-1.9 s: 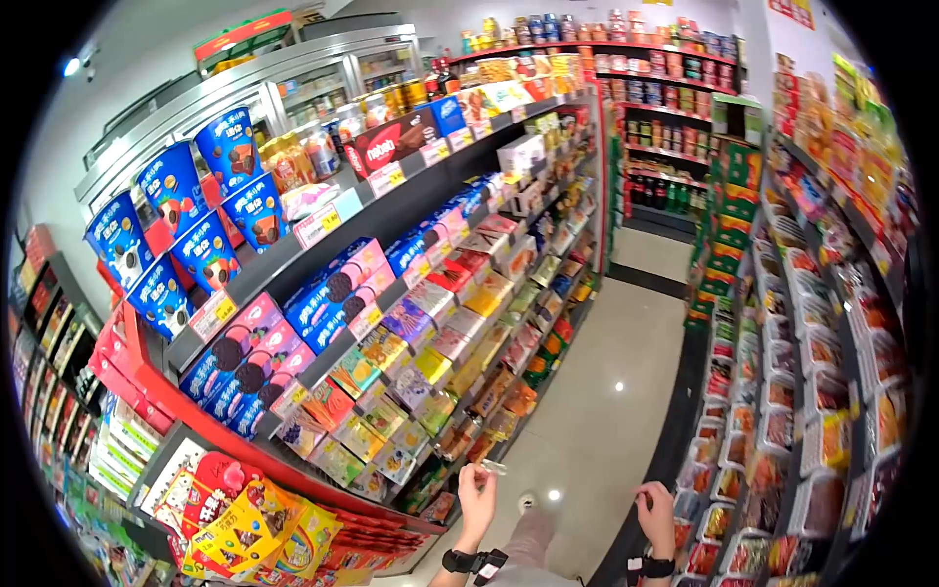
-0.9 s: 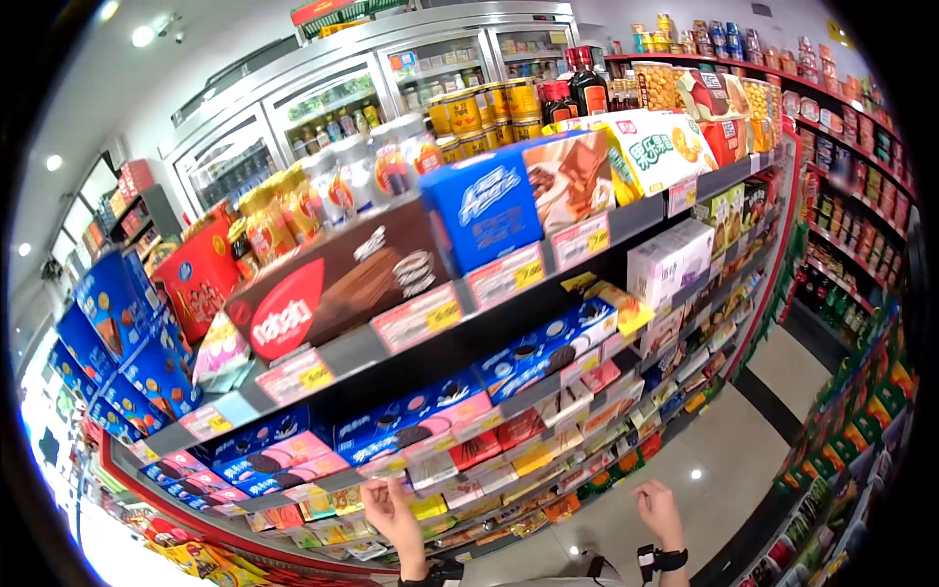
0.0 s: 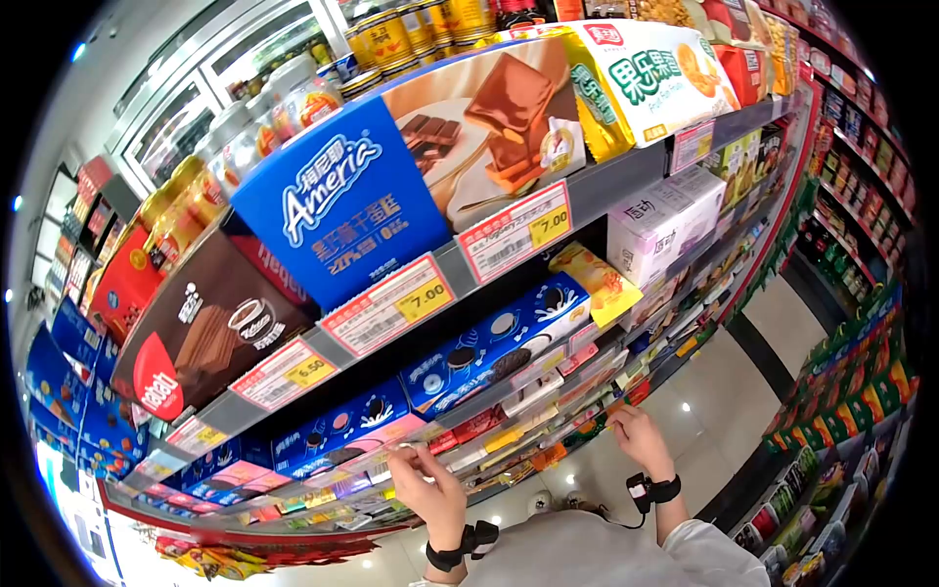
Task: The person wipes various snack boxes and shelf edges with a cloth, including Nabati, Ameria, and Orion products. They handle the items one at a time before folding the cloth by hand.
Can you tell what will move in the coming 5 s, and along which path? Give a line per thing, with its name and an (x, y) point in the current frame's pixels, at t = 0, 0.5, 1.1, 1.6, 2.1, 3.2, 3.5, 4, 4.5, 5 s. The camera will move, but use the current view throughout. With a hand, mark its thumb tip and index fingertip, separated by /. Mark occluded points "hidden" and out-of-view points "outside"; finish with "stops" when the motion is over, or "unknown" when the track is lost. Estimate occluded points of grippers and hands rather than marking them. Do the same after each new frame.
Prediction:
small white cloth: (402, 451) (453, 424) (555, 408) (369, 512) (382, 473) (551, 420) (507, 442) (469, 440) (483, 413) (588, 323)
left hand: (421, 447)/(419, 454) (475, 428)/(471, 428) (567, 417)/(560, 421) (366, 494)/(363, 500) (391, 464)/(392, 475) (566, 421)/(557, 425) (503, 454)/(499, 446) (459, 466)/(448, 453) (470, 440)/(452, 431) (441, 419)/(436, 411)
right hand: (619, 426)/(612, 422) (641, 439)/(634, 439) (657, 450)/(652, 448) (592, 437)/(591, 438) (605, 439)/(603, 439) (665, 467)/(662, 467) (616, 435)/(608, 427) (506, 464)/(492, 418) (505, 464)/(502, 425) (597, 367)/(621, 352)

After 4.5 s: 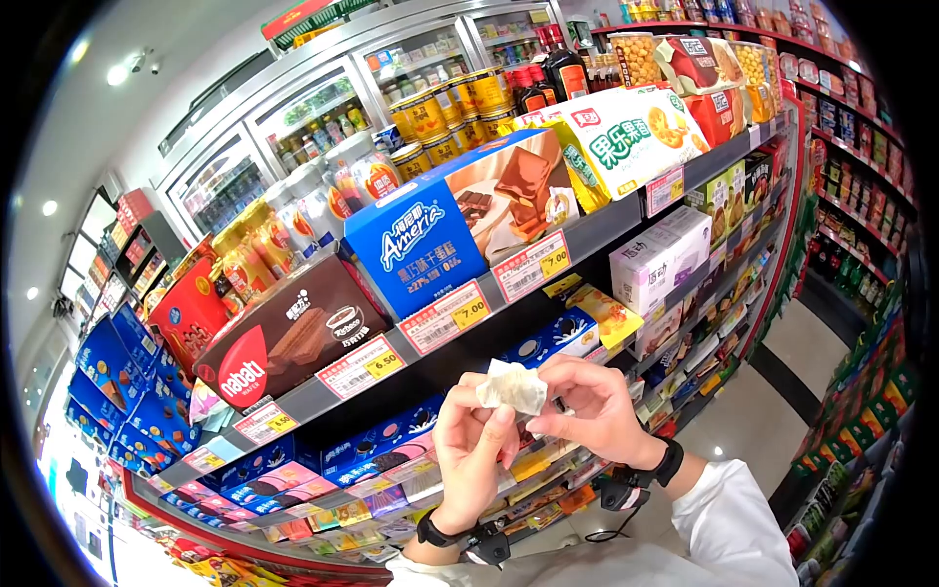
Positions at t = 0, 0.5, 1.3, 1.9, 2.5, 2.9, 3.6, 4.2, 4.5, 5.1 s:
small white cloth: (512, 389) (574, 320) (498, 168) (508, 157) (494, 170) (482, 178) (472, 187) (476, 183) (453, 222) (493, 135)
left hand: (504, 409)/(491, 403) (485, 384)/(484, 368) (420, 175)/(409, 192) (422, 176)/(415, 199) (422, 175)/(415, 178) (423, 175)/(416, 188) (423, 176)/(417, 199) (424, 173)/(415, 201) (421, 179)/(411, 182) (422, 244)/(360, 219)
right hand: (528, 428)/(525, 396) (584, 349)/(596, 335) (515, 193)/(510, 168) (523, 185)/(514, 160) (508, 195)/(497, 169) (495, 208)/(484, 181) (492, 210)/(481, 186) (496, 202)/(484, 181) (479, 237)/(462, 214) (507, 134)/(501, 129)

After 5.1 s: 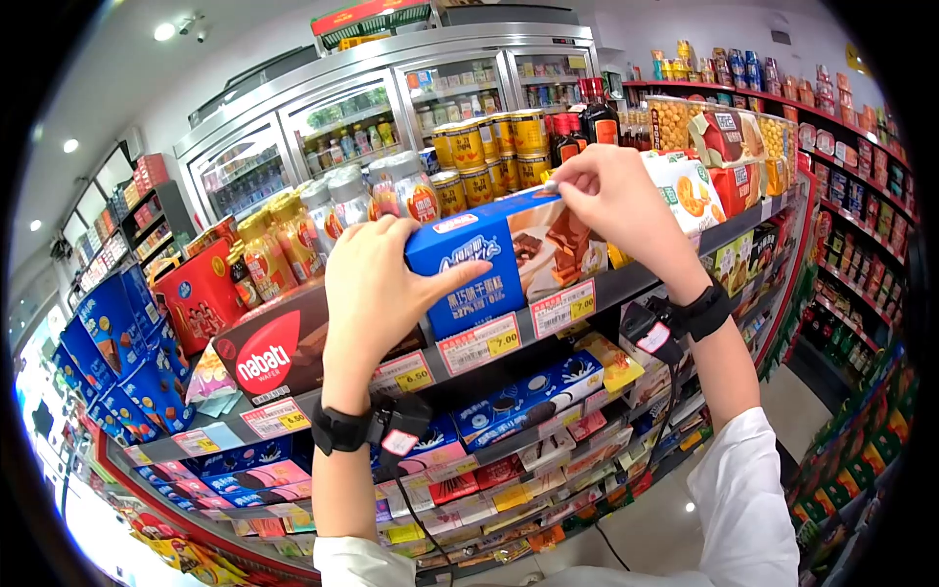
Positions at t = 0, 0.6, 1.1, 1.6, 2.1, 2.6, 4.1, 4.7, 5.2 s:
small white cloth: (550, 183) (525, 198) (547, 182) (565, 170) (571, 175) (577, 180) (574, 182) (461, 226) (582, 181)
blue and brown Ameria cake box: (509, 261) (514, 257) (534, 234) (515, 256) (534, 233) (521, 254) (528, 244) stops
right hand: (564, 186)/(557, 180) (540, 202)/(532, 194) (436, 237)/(421, 226) (580, 172)/(572, 169) (427, 240)/(416, 233) (594, 183)/(584, 180) (589, 187)/(581, 174) (478, 226)/(466, 218) (597, 184)/(591, 173)

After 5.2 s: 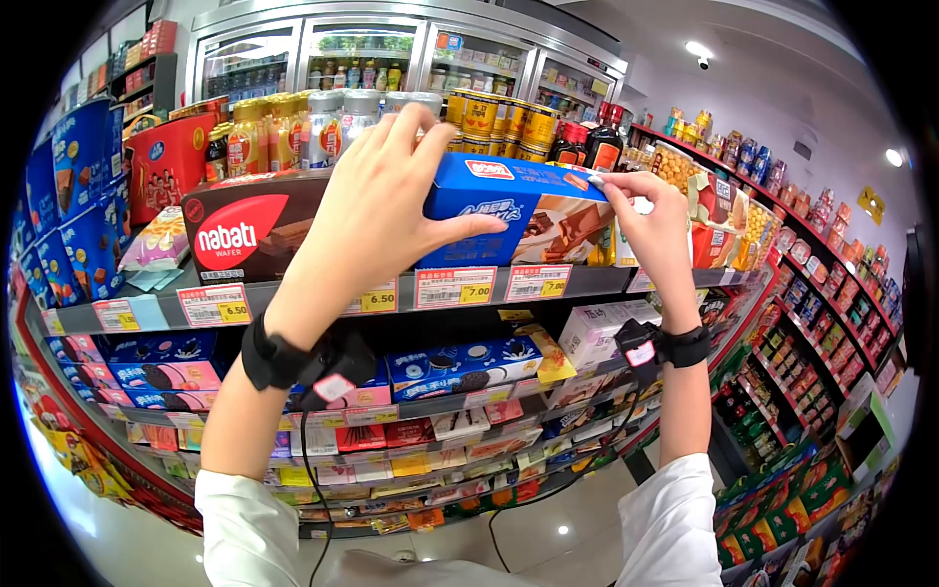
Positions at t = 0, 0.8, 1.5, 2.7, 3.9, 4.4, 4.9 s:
small white cloth: (596, 179) (596, 148) (331, 121) (167, 194) (136, 217) (166, 201) (362, 166)
blue and brown Ameria cake box: (521, 213) (502, 216) stops
left hand: (490, 205)/(449, 142) outside (181, 264)/(157, 209) (215, 256)/(214, 209) (212, 250)/(214, 206) (216, 264)/(208, 215) (219, 261)/(206, 223)
right hand: (609, 187)/(606, 176) (609, 157)/(605, 145) (346, 120)/(344, 113) (178, 197)/(178, 185) (151, 224)/(145, 214) (181, 203)/(175, 199) (379, 167)/(378, 157)

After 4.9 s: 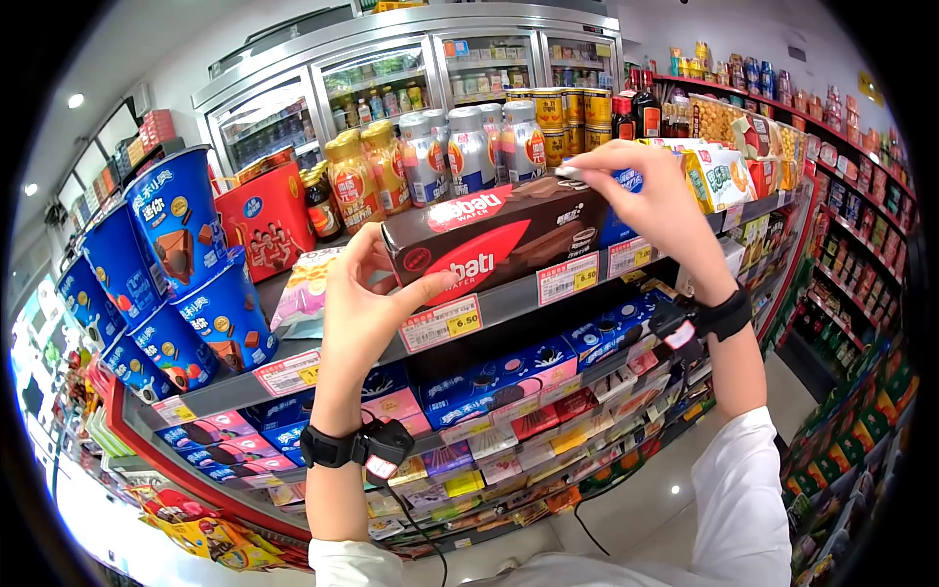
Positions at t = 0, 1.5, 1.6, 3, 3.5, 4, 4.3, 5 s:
small white cloth: (566, 172) (495, 186) (443, 209) (491, 231) (533, 207) (593, 180) (436, 230) (570, 182)
left hand: (451, 277)/(413, 247) (447, 280)/(412, 234) (445, 275)/(414, 238) (441, 267)/(410, 231) stops
right hand: (585, 171)/(576, 163) (515, 188)/(503, 180) (462, 213)/(453, 204) (502, 261)/(493, 230) (540, 232)/(535, 206) (597, 200)/(597, 176) (452, 269)/(444, 229) (572, 205)/(574, 177)

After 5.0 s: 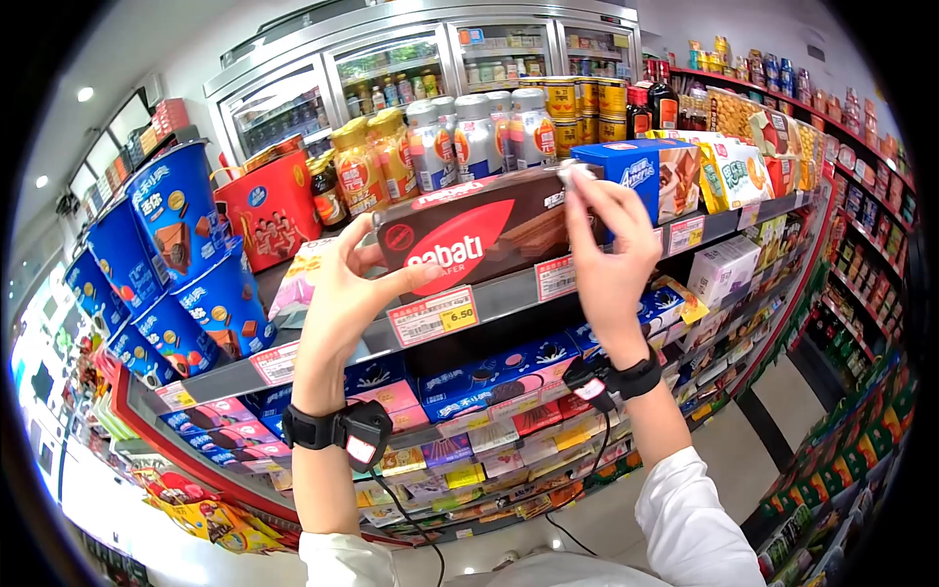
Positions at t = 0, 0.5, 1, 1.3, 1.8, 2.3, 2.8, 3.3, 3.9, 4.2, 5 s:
small white cloth: (572, 173) (463, 234) (546, 152) (518, 161) (475, 176) (458, 181) (440, 187) (642, 175) (694, 156) (700, 126) (708, 148)
blue and brown Ameria cake box: (646, 179) (646, 179) (646, 179) (646, 179) (646, 179) (646, 179) (646, 179) (646, 179) (646, 179) (679, 185) (660, 189)
brown and red Nabati wafer box: (484, 232) (492, 224) (481, 230) (505, 220) (481, 237) (480, 232) (483, 237) (491, 224) (502, 231) stops
left hand: (435, 273)/(406, 215) (440, 281)/(411, 222) (442, 280)/(408, 223) (433, 278)/(402, 219) (443, 280)/(409, 225) (441, 284)/(407, 220) (444, 284)/(412, 224) (437, 281)/(403, 221) (494, 241)/(426, 173) (658, 176)/(615, 124) (633, 183)/(588, 162)
right hand: (574, 197)/(576, 167) (477, 269)/(464, 235) (561, 168)/(555, 152) (398, 213)/(398, 208) (494, 175)/(487, 170) (472, 186)/(463, 180) (465, 186)/(458, 179) (666, 170)/(638, 152) (709, 158)/(693, 138) (713, 134)/(701, 121) (720, 155)/(711, 147)

